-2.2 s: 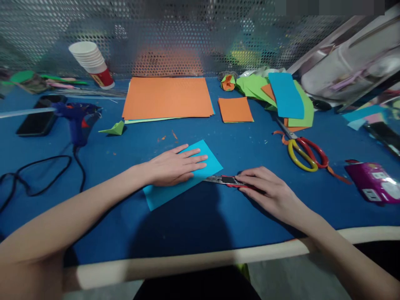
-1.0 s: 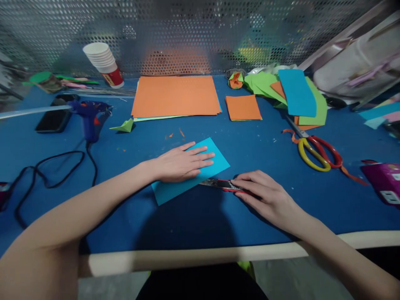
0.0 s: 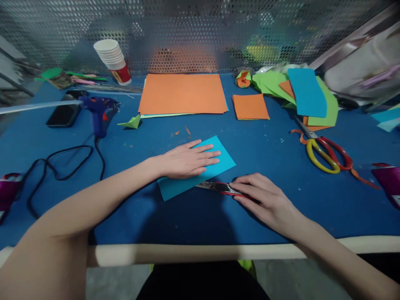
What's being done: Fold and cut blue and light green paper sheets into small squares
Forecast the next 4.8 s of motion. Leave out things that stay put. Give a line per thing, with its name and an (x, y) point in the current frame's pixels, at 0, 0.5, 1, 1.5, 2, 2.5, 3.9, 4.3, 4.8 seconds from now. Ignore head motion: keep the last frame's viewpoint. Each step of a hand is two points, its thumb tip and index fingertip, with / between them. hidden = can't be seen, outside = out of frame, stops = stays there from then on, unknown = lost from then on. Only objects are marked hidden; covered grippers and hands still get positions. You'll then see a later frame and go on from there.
red and black utility knife: (231, 190) (226, 191) (222, 194) (219, 199) (228, 196) (234, 197) (217, 150) (217, 149) (215, 136)
left hand: (205, 172)/(217, 164) (205, 171)/(217, 165) (206, 172)/(219, 165) (205, 172)/(218, 165) (205, 172)/(218, 163) (192, 174)/(197, 145) (186, 189)/(177, 160) (185, 181)/(176, 156) (183, 180)/(185, 172)
right hand: (239, 196)/(228, 187) (233, 197)/(222, 189) (229, 198)/(219, 191) (226, 203)/(216, 196) (236, 202)/(227, 193) (243, 205)/(235, 195) (219, 155)/(215, 146) (218, 155)/(214, 149) (221, 144)/(216, 138)

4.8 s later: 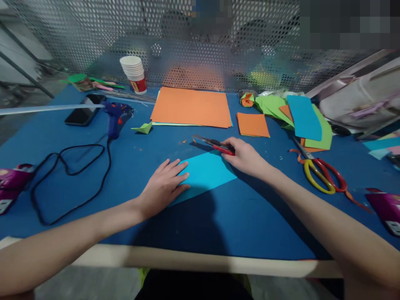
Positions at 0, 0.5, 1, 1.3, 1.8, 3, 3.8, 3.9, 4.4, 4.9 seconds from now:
blue paper sheet: (200, 176) (201, 174) (202, 175) (201, 180) (198, 187) (207, 163) (207, 172) stops
red and black utility knife: (220, 148) (221, 142) (219, 146) (212, 154) (239, 161) (233, 193) (230, 207) (229, 208) (226, 207) (221, 210)
left hand: (188, 185)/(189, 178) (189, 186)/(189, 177) (187, 185)/(188, 175) (187, 182)/(185, 149) (181, 170)/(182, 171) (186, 154)/(185, 154) (188, 182)/(203, 179) stops
right hand: (225, 155)/(221, 149) (220, 153)/(220, 148) (213, 158)/(213, 152) (211, 165)/(211, 157) (225, 160)/(225, 150) (226, 185)/(225, 176) (233, 201)/(224, 191) (233, 202)/(224, 191) (231, 203)/(221, 194) (228, 206)/(219, 196)

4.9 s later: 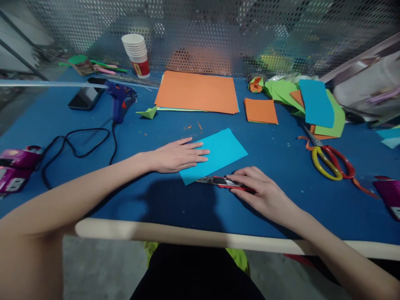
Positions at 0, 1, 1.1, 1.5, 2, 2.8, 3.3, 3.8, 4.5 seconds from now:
blue paper sheet: (212, 156) (212, 156) (211, 156) (209, 156) (208, 155) (205, 157) (215, 126) (218, 137) (217, 137)
red and black utility knife: (230, 183) (223, 191) (228, 192) (292, 164) (299, 171) stops
left hand: (194, 166)/(207, 162) (194, 166)/(206, 161) (194, 166)/(206, 160) (194, 163)/(199, 141) (193, 162)/(199, 146) (200, 146)/(203, 134) (213, 117)/(203, 124) (220, 126)/(214, 124) (217, 127)/(213, 128)
right hand: (233, 187)/(223, 178) (229, 193)/(217, 185) (238, 193)/(225, 184) (292, 169)/(289, 160) (242, 140)/(237, 127) (232, 135)/(231, 135) (244, 121)/(238, 124) (233, 128)/(240, 145) (232, 130)/(237, 147)

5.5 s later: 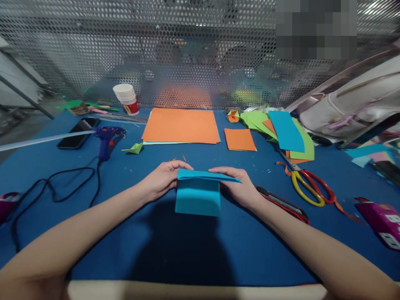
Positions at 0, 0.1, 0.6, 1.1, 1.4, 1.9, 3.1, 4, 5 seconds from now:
blue paper sheet: (199, 190) (200, 190) (198, 187) (194, 177) (193, 178) (197, 179) (197, 184) (198, 186) (199, 189)
left hand: (192, 174)/(191, 171) (190, 173)/(190, 170) (184, 165)/(189, 160) (188, 173)/(188, 155) (188, 173)/(188, 161) (190, 165)/(192, 156) (193, 178)/(190, 171) (191, 179)/(193, 173) (192, 178)/(194, 176)
right hand: (213, 177)/(209, 173) (214, 177)/(209, 174) (215, 174)/(210, 173) (219, 175)/(207, 166) (214, 185)/(203, 182) (212, 174)/(219, 185) (216, 176)/(213, 171) (217, 176)/(221, 182) (217, 176)/(219, 181)

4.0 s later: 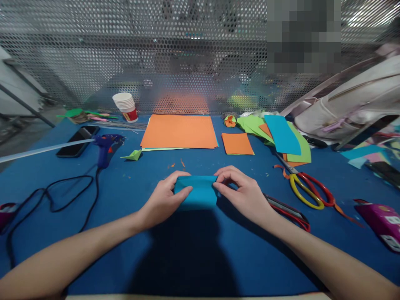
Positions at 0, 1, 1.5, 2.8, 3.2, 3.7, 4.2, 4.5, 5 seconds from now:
blue paper sheet: (196, 193) (197, 195) (198, 197) (203, 200) (201, 197) (195, 196) (190, 193) stops
left hand: (190, 185)/(191, 179) (191, 184)/(193, 182) (190, 180)/(191, 185) (195, 186)/(193, 189) (194, 182)/(189, 189) (188, 179)/(188, 186) (185, 178)/(186, 184) stops
right hand: (215, 182)/(219, 188) (215, 182)/(218, 187) (212, 183)/(210, 182) (212, 179)/(210, 184) (204, 185)/(207, 190) (200, 192)/(193, 189) (203, 237)/(184, 203) (198, 232)/(177, 202) (213, 271)/(187, 222)

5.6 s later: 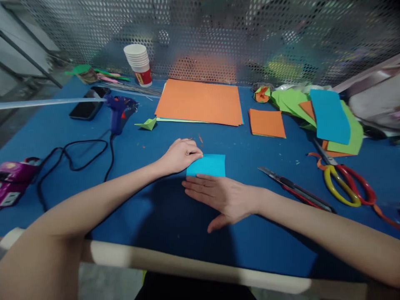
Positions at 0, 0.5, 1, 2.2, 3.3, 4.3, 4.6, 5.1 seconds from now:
blue paper sheet: (206, 171) (211, 162) (215, 158) (211, 164) (216, 166) stops
red and black utility knife: (299, 191) (299, 191) (299, 191) (299, 191) (299, 191) (299, 191) (299, 191) (305, 185)
left hand: (202, 155)/(202, 161) (200, 148)/(199, 154) (204, 158)/(198, 161) (208, 173)/(221, 156) (215, 182)/(214, 155) (211, 186)/(207, 149) (213, 187)/(207, 148) (214, 191)/(226, 160)
right hand: (206, 232)/(185, 192) (221, 222)/(206, 189) (230, 167)/(232, 162) (191, 173)/(205, 147) (210, 180)/(223, 152) (220, 219)/(216, 176) (250, 227)/(238, 189) (298, 190)/(285, 177)

